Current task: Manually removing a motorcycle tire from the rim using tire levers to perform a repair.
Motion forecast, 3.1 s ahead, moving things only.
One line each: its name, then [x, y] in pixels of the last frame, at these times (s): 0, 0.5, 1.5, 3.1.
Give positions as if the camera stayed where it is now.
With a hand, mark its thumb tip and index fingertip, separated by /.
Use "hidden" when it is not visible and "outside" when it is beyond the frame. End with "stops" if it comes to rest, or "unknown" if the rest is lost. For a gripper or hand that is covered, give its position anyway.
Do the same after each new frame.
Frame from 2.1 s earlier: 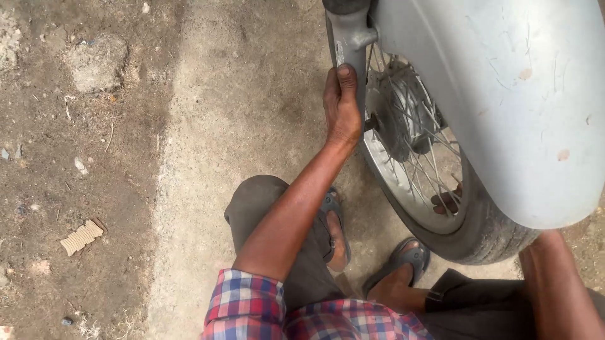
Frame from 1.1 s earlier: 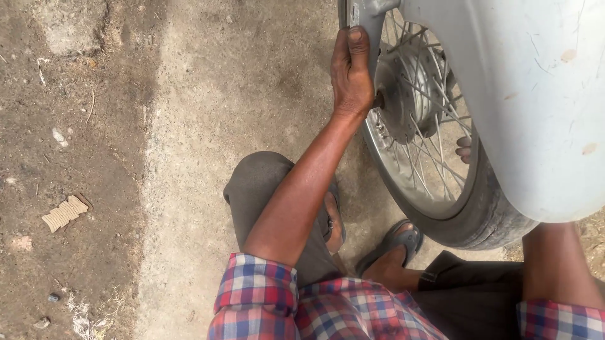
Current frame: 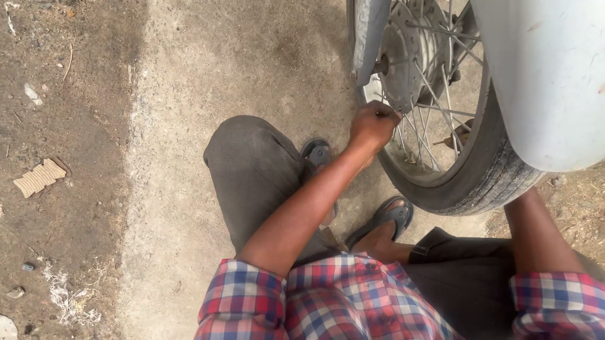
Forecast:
left hand: [395, 116]/[391, 115] [404, 156]/[402, 153] [402, 156]/[403, 155] [423, 149]/[415, 152]
right hand: [458, 132]/[443, 136] [416, 135]/[415, 137] [400, 137]/[403, 129] [432, 129]/[430, 121]

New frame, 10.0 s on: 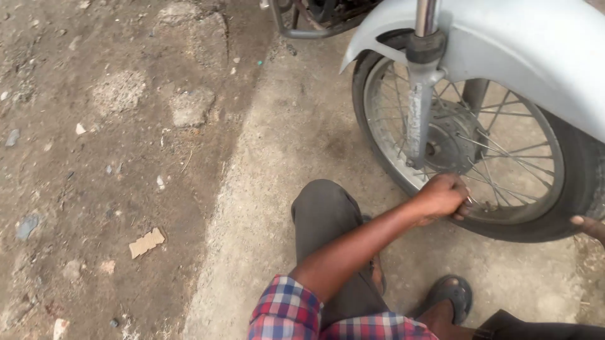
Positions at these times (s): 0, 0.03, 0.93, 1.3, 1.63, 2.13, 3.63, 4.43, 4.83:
spoked motorcycle front wheel with tire: [452, 140] [449, 142] [470, 137] [493, 170] [488, 174] [442, 139] [442, 137] [428, 143] [443, 145]
small orange-handled valve tool: hidden hidden outside hidden hidden hidden [509, 308] stops
left hand: [469, 192]/[468, 197] [470, 189]/[469, 195] [542, 177]/[528, 160] [546, 182]/[518, 173] [538, 181]/[520, 186] [552, 166]/[545, 167] [527, 136]/[514, 137] [557, 204]/[527, 178] [526, 124]/[498, 120]
right hand: [575, 222]/[603, 242] [575, 222]/[603, 242] [571, 257]/[568, 259] [530, 303]/[527, 304] [587, 220]/[581, 226] [537, 185]/[591, 163] [548, 204]/outside [533, 209]/[557, 199] [534, 200]/[595, 167]

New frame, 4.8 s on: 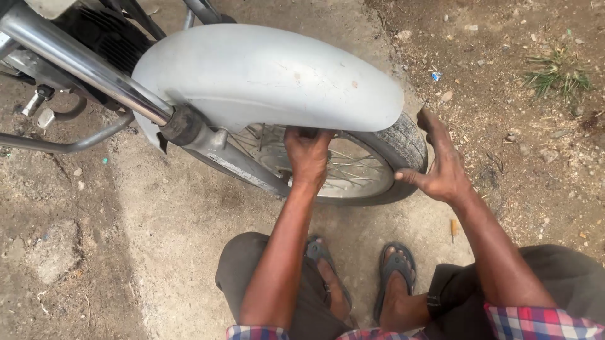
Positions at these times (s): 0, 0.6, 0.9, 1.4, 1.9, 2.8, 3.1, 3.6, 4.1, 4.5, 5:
spoked motorcycle front wheel with tire: [298, 159] [292, 147] [290, 148] [289, 151] [297, 151] [308, 176] stops
left hand: [341, 119]/[324, 115] [405, 150]/[387, 136] [400, 142]/[384, 137] [340, 108]/[336, 111] [343, 104]/[339, 92] [385, 257]/[378, 202] [388, 245]/[377, 194] unknown
right hand: [394, 178]/[427, 110] [395, 165]/[426, 120] [390, 157]/[419, 117] [393, 162]/[422, 128] [438, 156]/[485, 119] [504, 256]/[449, 208] [415, 287]/[416, 229] outside outside outside unknown

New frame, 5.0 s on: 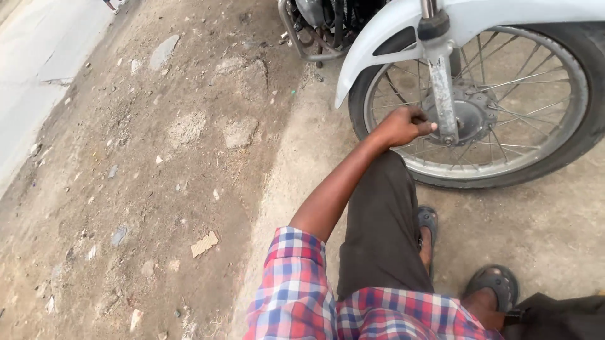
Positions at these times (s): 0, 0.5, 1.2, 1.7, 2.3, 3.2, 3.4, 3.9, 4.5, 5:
spoked motorcycle front wheel with tire: [465, 111] [465, 111] [465, 111] [465, 111] [465, 111] [410, 91] [411, 93] [410, 97] [414, 96] [414, 96]
dark tire lever with looped end: hidden hidden [500, 230] outside [516, 197] [558, 83] [572, 72] [556, 44] [523, 69] [510, 63]
left hand: [435, 130]/[426, 121] [481, 63]/[474, 61] [477, 57]/[472, 59] [470, 43]/[465, 54] [465, 44]/[457, 46] [489, 41]/[480, 54] [488, 45]/[481, 56] [485, 47]/[478, 55] [475, 41]/[481, 51] [477, 35]/[483, 48]

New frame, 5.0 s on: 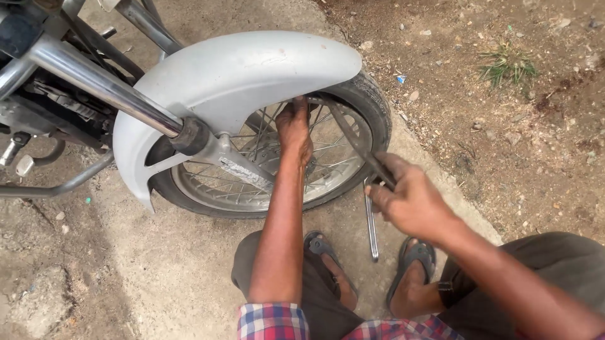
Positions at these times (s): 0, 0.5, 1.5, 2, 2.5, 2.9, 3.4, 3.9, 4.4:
dark tire lever with looped end: [359, 146] [348, 128] [338, 127] [351, 130] [348, 142] [341, 138] [337, 133] [331, 129] [326, 143]
straight silver tire lever: [371, 220] [371, 220] [365, 223] [401, 185] [427, 208] [407, 181] [410, 181] [396, 188] [378, 200]
left hand: [296, 91]/[305, 92] [310, 92]/[308, 95] [405, 197]/[387, 189] [402, 194]/[387, 186] [392, 206]/[383, 195] [380, 203]/[374, 192] [368, 203]/[365, 196] [359, 207]/[359, 200] [355, 213]/[356, 208]
right hand: [369, 185]/[372, 153] [357, 157]/[372, 132] [371, 241]/[374, 244] [399, 207]/[400, 199] [453, 254]/[457, 229] [423, 209]/[426, 189] [425, 201]/[425, 184] [410, 208]/[408, 192] [395, 214]/[390, 202]

